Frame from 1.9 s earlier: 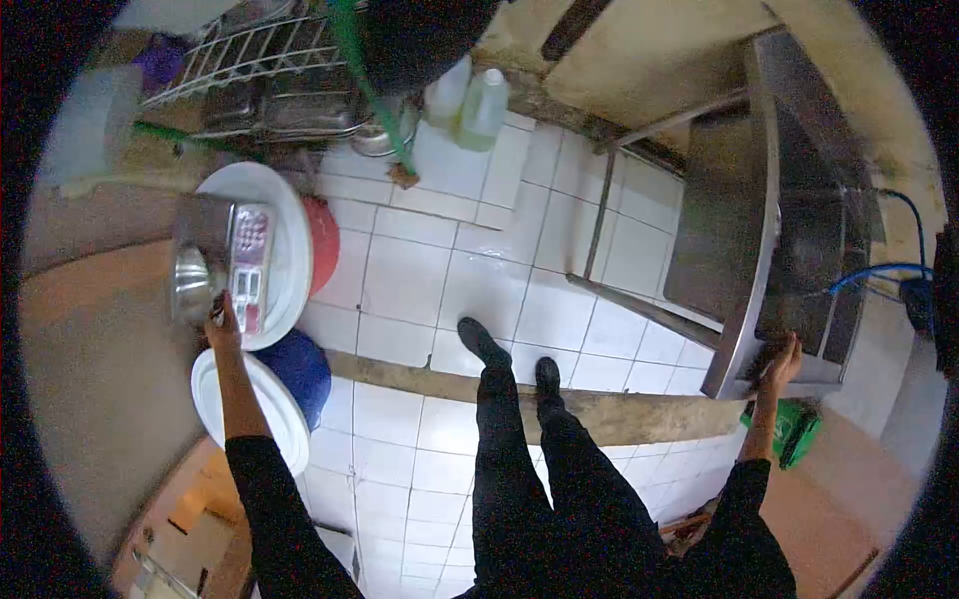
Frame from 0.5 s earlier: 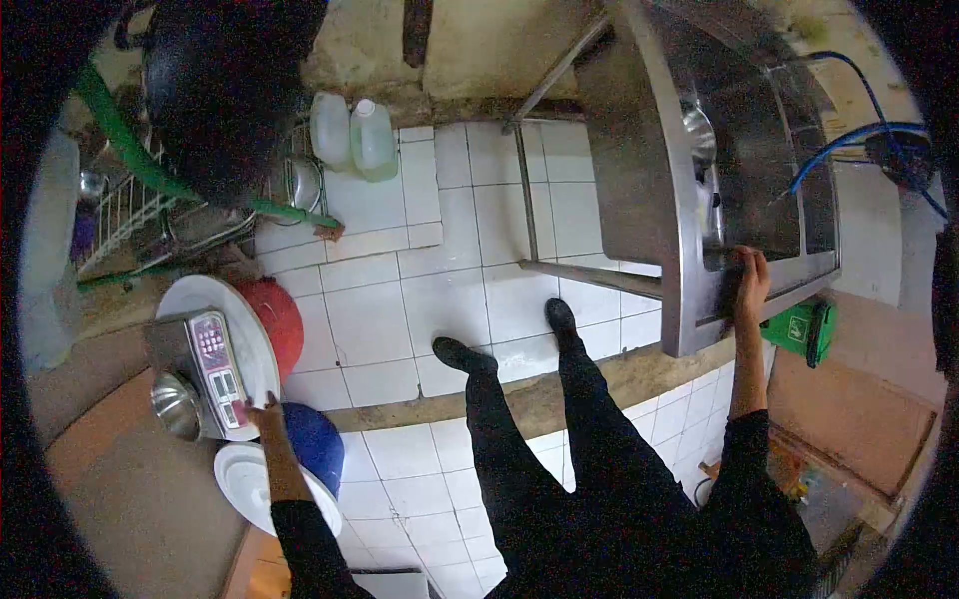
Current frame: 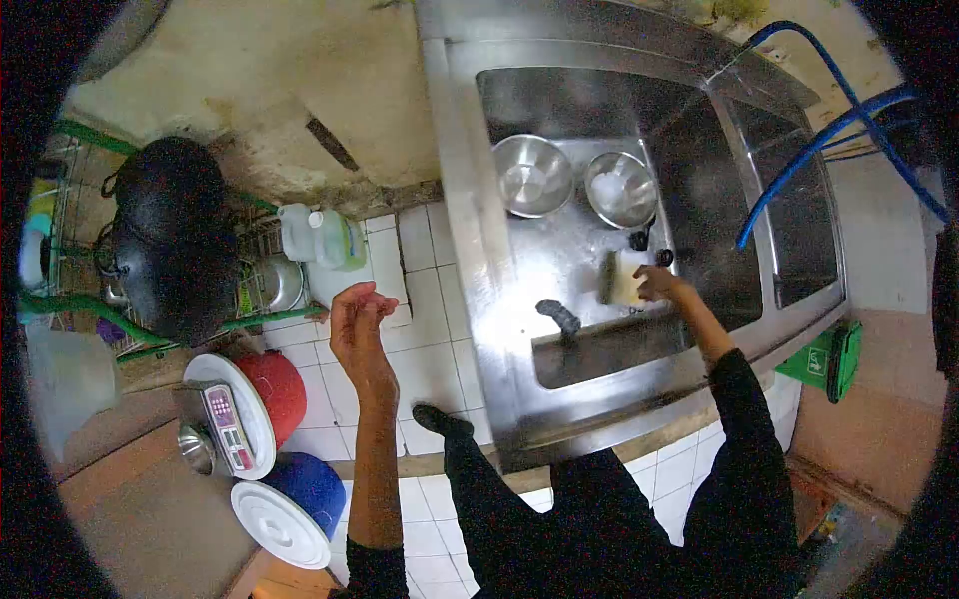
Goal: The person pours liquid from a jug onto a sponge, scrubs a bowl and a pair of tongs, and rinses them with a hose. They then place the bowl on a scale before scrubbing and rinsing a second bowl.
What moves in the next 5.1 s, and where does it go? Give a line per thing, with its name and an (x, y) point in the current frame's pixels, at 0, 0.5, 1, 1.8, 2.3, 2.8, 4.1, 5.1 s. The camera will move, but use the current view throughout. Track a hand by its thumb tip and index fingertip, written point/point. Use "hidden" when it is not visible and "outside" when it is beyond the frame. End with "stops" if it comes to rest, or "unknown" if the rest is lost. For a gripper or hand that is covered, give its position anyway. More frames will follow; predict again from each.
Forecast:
large steel bowl: (530, 175) (530, 175) (550, 164) (576, 205) (593, 205) (595, 209) (550, 207) (548, 212)
yellow and white sponge: (625, 279) (623, 274) (617, 248) (553, 257) (565, 238) (549, 239) (626, 267) (625, 262)
dark steel wool scrubber: (559, 316) (559, 316) (559, 316) (559, 316) (559, 316) (559, 316) (559, 316) (553, 235)
left hand: (372, 306)/(370, 289) (565, 226)/(560, 234) (530, 209)/(506, 207) (550, 250)/(521, 229) (559, 259)/(532, 238) (560, 262)/(534, 245) (530, 261)/(507, 256) (543, 270)/(502, 257)
right hand: (638, 297)/(630, 285) (617, 283)/(623, 267) (621, 226)/(617, 220) (550, 261)/(545, 246) (566, 245)/(566, 236) (552, 242)/(552, 223) (622, 294)/(626, 275) (553, 250)/(545, 239)

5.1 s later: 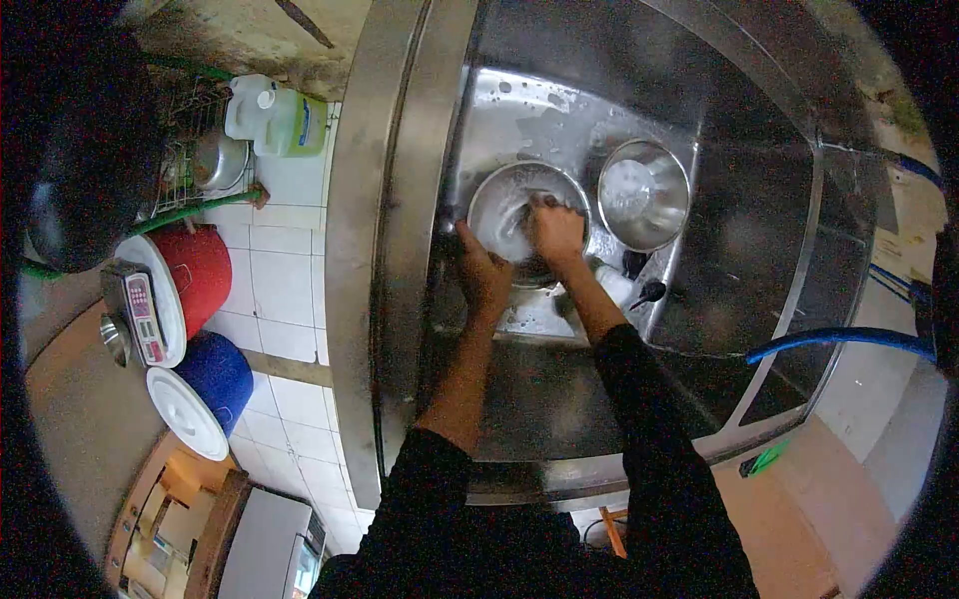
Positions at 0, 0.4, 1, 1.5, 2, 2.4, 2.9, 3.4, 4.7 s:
large steel bowl: (527, 222) (536, 218) (536, 229) (538, 235) (541, 225) (545, 238) (542, 244) (544, 243) (554, 240)
dark steel wool scrubber: (535, 214) (515, 225) (511, 234) (510, 241) (518, 230) (545, 241) (521, 241) (549, 230) (563, 231)
left hand: (502, 259)/(454, 224) (511, 251)/(466, 213) (510, 254)/(467, 220) (507, 260)/(469, 228) (502, 237)/(475, 212) (504, 254)/(484, 227) (507, 254)/(483, 228) (508, 265)/(492, 239) (512, 257)/(497, 234)
right hand: (525, 236)/(522, 215) (525, 234)/(519, 210) (509, 244)/(500, 226) (510, 246)/(505, 226) (516, 244)/(509, 222) (546, 253)/(543, 227) (530, 253)/(525, 229) (551, 240)/(550, 224) (553, 251)/(552, 228)

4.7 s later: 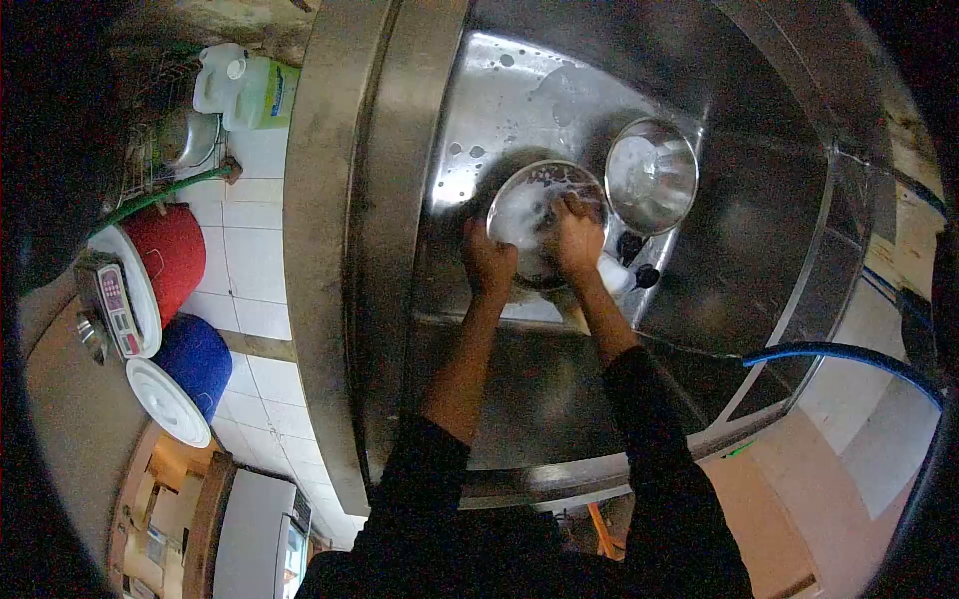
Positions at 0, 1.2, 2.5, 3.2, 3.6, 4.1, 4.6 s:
dark steel wool scrubber: (557, 214) (504, 226) (521, 216) (523, 237) (548, 216) (526, 204) (536, 273)
left hand: (501, 241)/(484, 215) (489, 245)/(472, 226) (513, 236)/(491, 206) (505, 240)/(479, 216) (505, 246)/(487, 224) (509, 237)/(489, 205) (509, 223)/(494, 197)
right hand: (545, 236)/(545, 210) (509, 242)/(500, 214) (525, 226)/(517, 201) (537, 240)/(523, 217) (549, 228)/(544, 205) (531, 218)/(526, 193) (520, 253)/(510, 235)

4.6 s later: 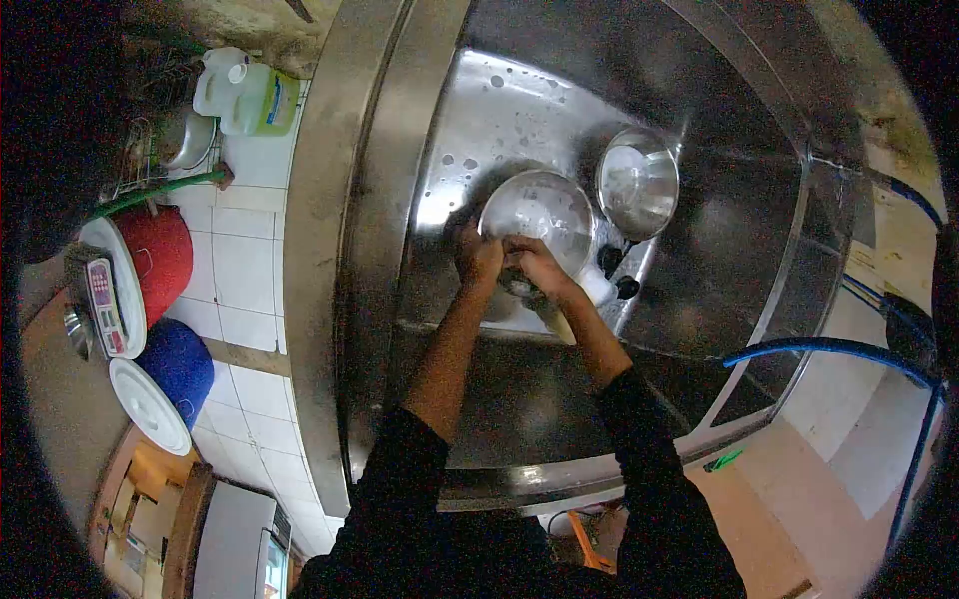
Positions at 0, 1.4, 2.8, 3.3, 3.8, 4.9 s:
large steel bowl: (536, 228) (591, 277) (559, 316) (547, 269) (584, 300) (570, 274)
dark steel wool scrubber: (517, 280) (531, 323) stops
blue hose: (824, 344) (883, 363) (876, 365) (847, 302) (847, 302) (826, 277)
left hand: (492, 233)/(478, 207) (560, 252)/(527, 214) (561, 321)/(615, 308) (521, 218)/(529, 166) (585, 231)/(585, 170) (562, 211)/(546, 174)
right hand: (502, 261)/(493, 244) (735, 354)/(721, 346) (707, 322)/(669, 338) (702, 237)/(609, 290) (775, 280)/(735, 245) (684, 277)/(655, 254)

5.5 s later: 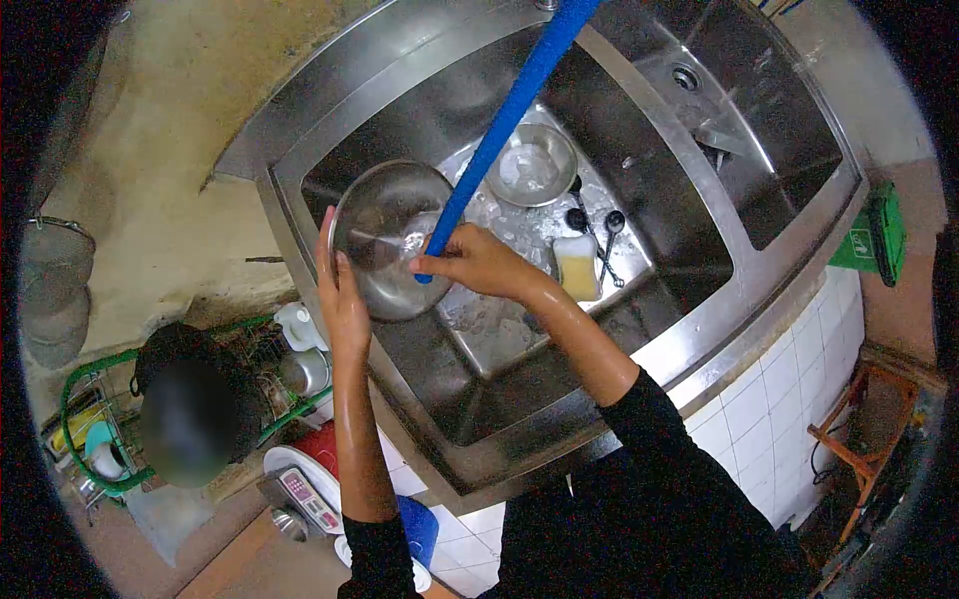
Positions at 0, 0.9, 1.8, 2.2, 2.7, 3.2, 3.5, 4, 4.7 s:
large steel bowl: (396, 241) (407, 286) (426, 256) (471, 257) (471, 264) (453, 286) (428, 250) (435, 249) (415, 234)
blue hose: (499, 132) (530, 59) (505, 64) (548, 65) (557, 53) (568, 6) outside outside outside
left hand: (346, 246)/(338, 214) (368, 311)/(374, 235) (370, 272)/(360, 222) (431, 287)/(414, 260) (455, 293)/(430, 272) (441, 308)/(423, 280) (420, 293)/(399, 239) (396, 269)/(376, 243) (391, 272)/(362, 244)
right hand: (414, 269)/(422, 271) (426, 196)/(430, 207) (414, 212)/(407, 218) (399, 264)/(410, 292) (411, 230)/(419, 237) (419, 218)/(418, 229) (427, 184)/(431, 198) (413, 194)/(415, 193) (450, 170)/(451, 164)

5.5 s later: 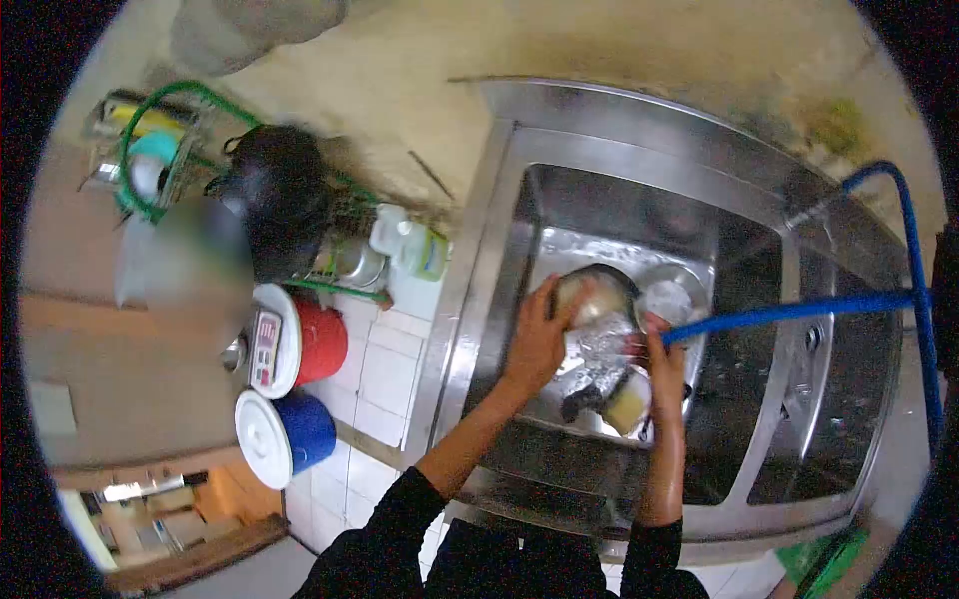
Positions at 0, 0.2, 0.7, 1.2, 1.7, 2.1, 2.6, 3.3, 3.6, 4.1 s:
large steel bowl: (595, 301) (567, 321) (290, 294) (231, 370) (228, 351) stops
medium steel bowl: (673, 299) (673, 299) (673, 299) (673, 299) (673, 299) (673, 299) (672, 302) (583, 299) (576, 316) (573, 324)
blue hose: (787, 311) (817, 314) hidden hidden hidden (830, 361) stops
left hand: (557, 323)/(587, 288) (548, 338)/(583, 324) (283, 345)/(293, 336) (243, 383)/(245, 391) (232, 363)/(238, 368) (279, 356)/(283, 356) (427, 293)/(434, 288) (595, 319)/(571, 278) (560, 332)/(561, 289) (550, 328)/(537, 299)
right hand: (652, 330)/(644, 319) (723, 341)/(719, 341) (696, 395)/(746, 391) (513, 370)/(555, 349) (517, 388)/(552, 369) (585, 420)/(617, 402) (645, 358)/(665, 334) (583, 348)/(576, 338) (618, 419)/(634, 392) (621, 411)/(634, 390)

